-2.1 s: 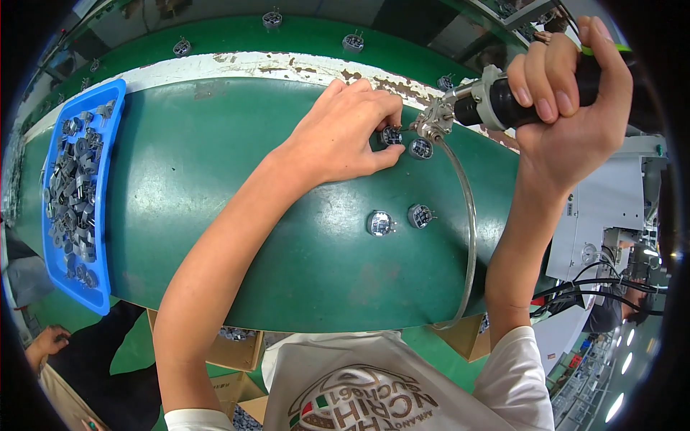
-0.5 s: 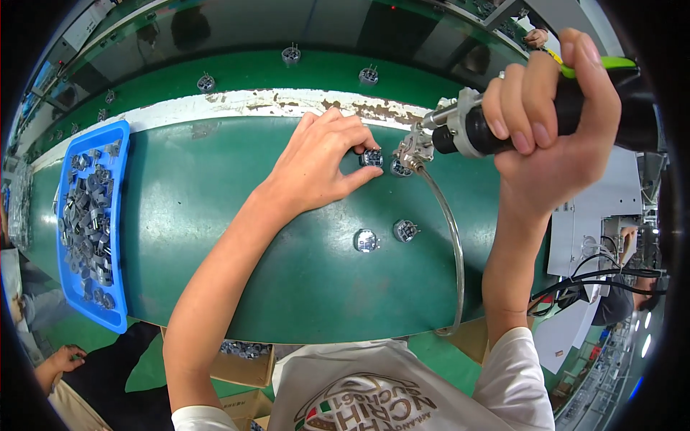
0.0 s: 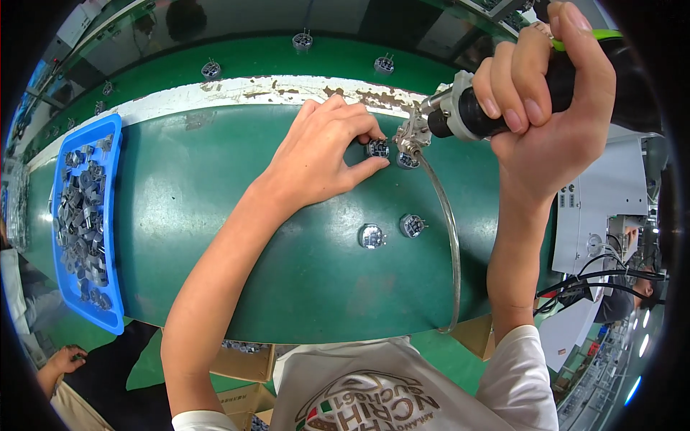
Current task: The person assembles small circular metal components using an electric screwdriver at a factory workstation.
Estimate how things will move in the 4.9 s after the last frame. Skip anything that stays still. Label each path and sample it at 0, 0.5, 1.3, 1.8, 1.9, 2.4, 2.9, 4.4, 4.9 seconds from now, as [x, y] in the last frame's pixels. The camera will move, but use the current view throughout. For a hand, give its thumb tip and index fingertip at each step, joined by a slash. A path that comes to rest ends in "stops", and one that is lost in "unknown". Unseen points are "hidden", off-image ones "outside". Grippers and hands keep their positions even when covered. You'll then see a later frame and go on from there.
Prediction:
black electric screwdriver: [528, 95] [497, 61] [599, 103] [555, 111] [548, 105] [520, 92] [571, 127] [534, 74] [624, 133]
round metal component: [377, 150] [377, 148] [372, 222] stops
round metal component: [302, 41] [302, 41] [356, 51] [403, 156] [401, 157] [397, 157] [387, 150] [379, 155] [384, 188]
left hand: [376, 163]/[371, 141] [377, 162]/[370, 140] [351, 68]/[342, 52] [376, 173]/[373, 147] [379, 172]/[376, 147] [382, 172]/[376, 145] [384, 173]/[359, 140] [380, 175]/[350, 145] [330, 74]/[326, 54]
right hand: [561, 7]/[524, 22] outside [575, 6]/[569, 45] [593, 31]/[568, 63] [577, 24]/[552, 58] outside/[510, 35] unknown

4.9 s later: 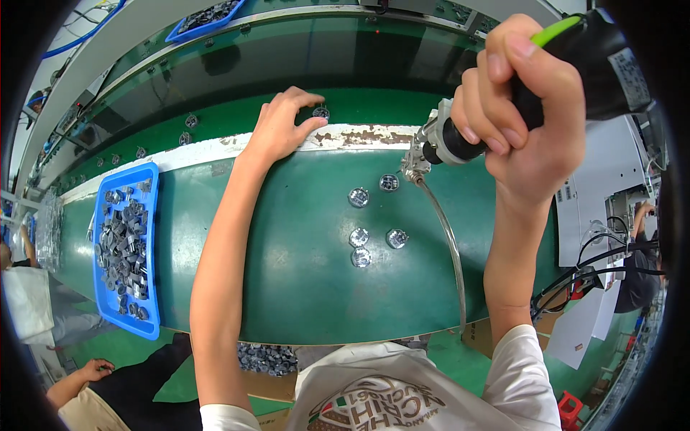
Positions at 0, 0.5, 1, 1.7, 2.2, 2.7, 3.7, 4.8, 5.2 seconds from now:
black electric screwdriver: [523, 106] [491, 101] [495, 113] [455, 95] [445, 95] [487, 122] [423, 107] [518, 96] [518, 101]
round metal component: [320, 113] [354, 167] [362, 183] [363, 182] [362, 182] [369, 178] [364, 178] [365, 202] [365, 202]
round metal component: [184, 138] [184, 138] [184, 138] [184, 138] [184, 138] [184, 138] [184, 138] [265, 122] [347, 143]
left hand: [325, 120]/[320, 103] [371, 179]/[361, 160] [384, 193]/[371, 176] [375, 195]/[360, 179] [375, 195]/[360, 179] [370, 193]/[370, 174] [366, 190]/[371, 160] [282, 121]/[256, 116] [344, 155]/[341, 140]
right hand: [536, 41]/[504, 69] [516, 35]/[492, 57] [520, 61]/[502, 74] [448, 38]/[429, 74] [431, 37]/[423, 75] [529, 40]/[497, 66] [456, 34]/[384, 60] [554, 38]/[524, 63] [558, 37]/[520, 58]

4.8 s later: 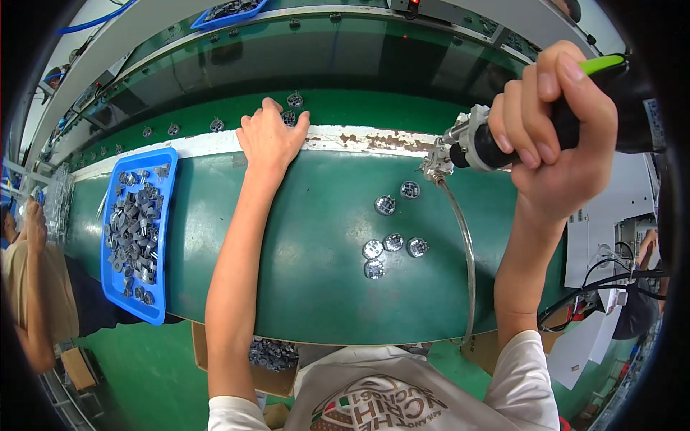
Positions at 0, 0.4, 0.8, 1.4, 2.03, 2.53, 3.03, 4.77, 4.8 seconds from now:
black electric screwdriver: [550, 124] [549, 129] [475, 112] [450, 106] [523, 139] [485, 125] [455, 122] [560, 130] [556, 122]
round metal component: [289, 117] [371, 148] [387, 179] [388, 179] [370, 180] [367, 182] [372, 182] [374, 200] [374, 200]
left hand: [305, 118]/[279, 110] [366, 158]/[365, 143] [385, 192]/[385, 174] [386, 193]/[383, 173] [389, 205]/[385, 173] [386, 202]/[392, 163] [390, 208]/[393, 153] [362, 170]/[360, 140] [339, 145]/[330, 123]
right hand: [589, 72]/[558, 92] [592, 71]/[556, 88] [477, 29]/[454, 76] [431, 31]/[437, 71] [599, 78]/[580, 101] [489, 29]/[475, 78] [444, 30]/[436, 77] [563, 64]/[512, 50] [544, 56]/[496, 45]

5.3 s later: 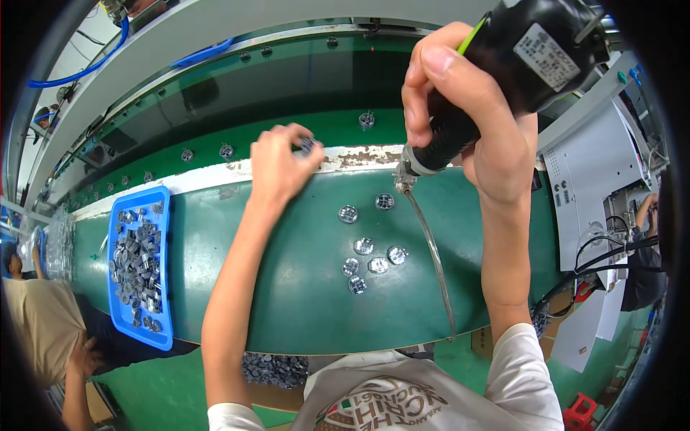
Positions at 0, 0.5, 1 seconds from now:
black electric screwdriver: [474, 102] [437, 123] [409, 113]
round metal component: [305, 145] [346, 194] hidden
left hand: [319, 151]/[308, 144] [363, 209]/[352, 190] [364, 212]/[352, 194]
right hand: [437, 45]/[414, 75] [408, 51]/[403, 83] [385, 56]/[382, 92]

